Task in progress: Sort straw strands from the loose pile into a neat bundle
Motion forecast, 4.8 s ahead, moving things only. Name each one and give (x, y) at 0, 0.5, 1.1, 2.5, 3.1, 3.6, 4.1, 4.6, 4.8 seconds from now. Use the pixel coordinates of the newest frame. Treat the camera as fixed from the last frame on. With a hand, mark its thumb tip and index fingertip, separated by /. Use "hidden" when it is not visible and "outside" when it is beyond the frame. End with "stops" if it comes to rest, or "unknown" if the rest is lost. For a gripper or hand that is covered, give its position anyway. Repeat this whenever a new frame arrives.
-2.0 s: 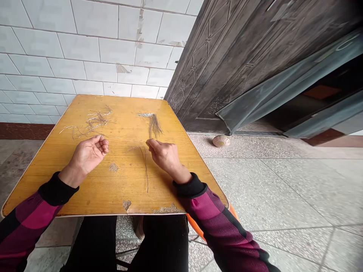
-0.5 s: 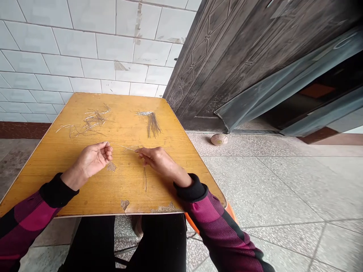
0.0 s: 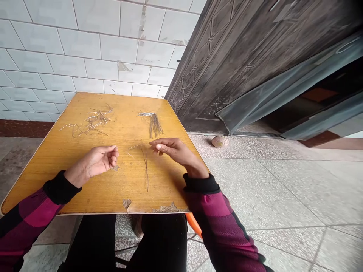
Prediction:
thin straw strand: (142, 147) (144, 175) (142, 180) (140, 174) (139, 161) (143, 155) (145, 161) (145, 170) (142, 169)
left hand: (115, 149)/(115, 150) (123, 152)/(124, 155) (125, 156)/(123, 162) (125, 153)/(125, 158) (136, 175)/(130, 179) (136, 174)/(130, 176) (144, 204)/(138, 207) (130, 223)/(123, 223) (136, 186)/(129, 191)
right hand: (154, 148)/(148, 146) (132, 158)/(133, 159) (131, 160)/(127, 156) (144, 144)/(145, 147) (152, 138)/(154, 139) (158, 137)/(158, 136) (153, 137)/(156, 139) (142, 145)/(144, 149) (142, 145)/(142, 148)

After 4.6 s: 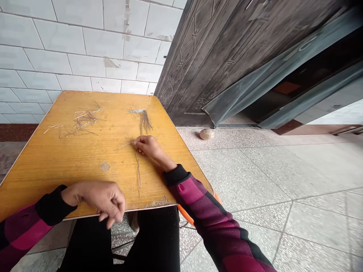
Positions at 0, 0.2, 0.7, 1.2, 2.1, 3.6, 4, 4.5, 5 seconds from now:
thin straw strand: (137, 168) (134, 167) (134, 164) (132, 163) (140, 164) (131, 144) (131, 141) (131, 137) (123, 133)
thin straw strand: (139, 166) (139, 166) (139, 166) (139, 166) (145, 168) (134, 144) (134, 141) (135, 137) (126, 133)
left hand: (122, 222)/(115, 223) (128, 185)/(121, 190) (117, 150)/(117, 145) (128, 141)/(127, 144) (130, 141)/(130, 143) (132, 143)/(131, 142) (130, 143)/(129, 144) (126, 135)/(124, 137) (106, 131)/(104, 130)
right hand: (133, 143)/(135, 146) (132, 143)/(133, 146) (139, 142)/(138, 143) (138, 144)/(134, 146) (136, 143)/(135, 148) (137, 143)/(135, 146) (138, 144)/(133, 145) (140, 142)/(137, 144) (150, 144)/(143, 146)

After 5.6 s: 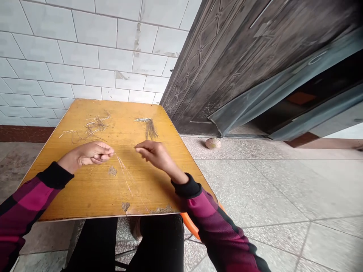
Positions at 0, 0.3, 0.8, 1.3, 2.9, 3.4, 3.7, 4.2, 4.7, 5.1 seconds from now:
thin straw strand: (123, 171) (126, 176) (143, 137) (143, 131) hidden hidden hidden hidden hidden hidden
thin straw strand: (127, 171) (132, 178) (144, 137) (144, 131) hidden hidden hidden hidden hidden hidden
thin straw strand: hidden hidden hidden hidden hidden (71, 140) (71, 134) (83, 127) (113, 128) (137, 144)
left hand: (114, 153)/(106, 156) (122, 152)/(117, 157) (111, 145)/(111, 146) (110, 146)/(111, 147) (82, 130)/(79, 125) (59, 146)/(58, 144) (53, 134)/(54, 136) (59, 124)/(61, 125) (97, 121)/(96, 122) (128, 146)/(126, 146)
right hand: (137, 149)/(135, 151) (118, 158)/(120, 154) (141, 125)/(141, 125) (150, 119)/(149, 118) (131, 157)/(130, 159) (131, 157)/(130, 159) (131, 157)/(130, 158) (132, 156)/(130, 158) (131, 153)/(128, 151) (142, 141)/(138, 143)

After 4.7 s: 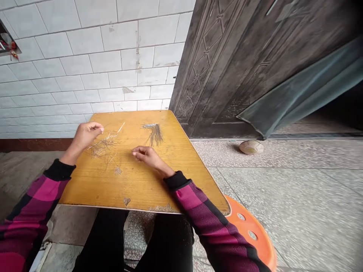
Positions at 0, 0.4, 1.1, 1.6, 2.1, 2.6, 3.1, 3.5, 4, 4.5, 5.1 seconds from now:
thin straw strand: (115, 134) (138, 147) (136, 152) (136, 150) (137, 161) (132, 159) (129, 151) (128, 148) (127, 145) (125, 143) (135, 170)
left hand: (103, 129)/(103, 130) (130, 148)/(129, 149) (130, 156)/(126, 160) (127, 154)/(121, 157) (131, 156)/(129, 163) (128, 153)/(126, 158) (127, 149)/(126, 153) (121, 145)/(119, 147) (113, 141)/(111, 143) (105, 135)/(102, 139) (128, 153)/(124, 158)
right hand: (133, 155)/(132, 154) (141, 144)/(139, 146) (136, 153)/(138, 155) (139, 151)/(140, 152) (130, 159)/(132, 162) (144, 142)/(144, 146) (135, 154)/(128, 151) (140, 152)/(133, 150) (143, 152)/(138, 148) (147, 151)/(142, 150) (127, 164)/(128, 164)

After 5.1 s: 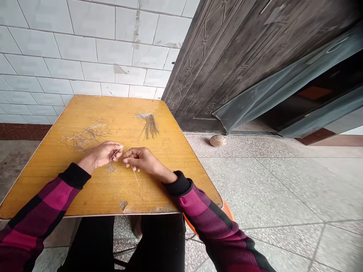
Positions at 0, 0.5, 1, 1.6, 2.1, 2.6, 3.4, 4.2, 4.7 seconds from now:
thin straw strand: (132, 167) (130, 162) (127, 153) (126, 148) (127, 147) (141, 177) (152, 169) (154, 179) (154, 179)
thin straw strand: hidden hidden hidden hidden hidden hidden (96, 160) (84, 139) (84, 131)
left hand: (123, 147)/(118, 153) (122, 151)/(114, 156) (116, 145)/(110, 150) (110, 138)/(102, 142) (106, 134)/(99, 139) (132, 154)/(127, 162) (106, 149)/(100, 152) (83, 114)/(83, 118) (73, 114)/(71, 106)
right hand: (122, 161)/(122, 160) (125, 161)/(128, 167) (134, 161)/(135, 165) (144, 158)/(144, 161) (150, 158)/(151, 159) (128, 158)/(130, 154) (151, 147)/(152, 150) (138, 149)/(138, 152) (138, 151)/(137, 154)

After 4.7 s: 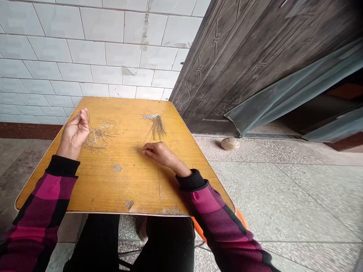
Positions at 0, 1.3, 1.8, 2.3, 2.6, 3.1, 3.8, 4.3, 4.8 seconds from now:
thin straw strand: (93, 131) (118, 129) (136, 149) (153, 160) (143, 175) (140, 165) (137, 153) (137, 140) (136, 138)
left hand: (83, 115)/(82, 107) (102, 119)/(102, 123) (127, 142)/(127, 143) (138, 148)/(137, 154) (140, 156)/(134, 164) (136, 154)/(132, 159) (136, 151)/(134, 153) (127, 143)/(124, 144) (117, 136)/(116, 137)
right hand: (144, 152)/(144, 155) (144, 147)/(140, 147) (141, 154)/(134, 150) (145, 147)/(138, 144) (135, 163)/(134, 146) (137, 157)/(134, 159) (142, 149)/(138, 149) (151, 140)/(149, 144) (160, 145)/(156, 148)

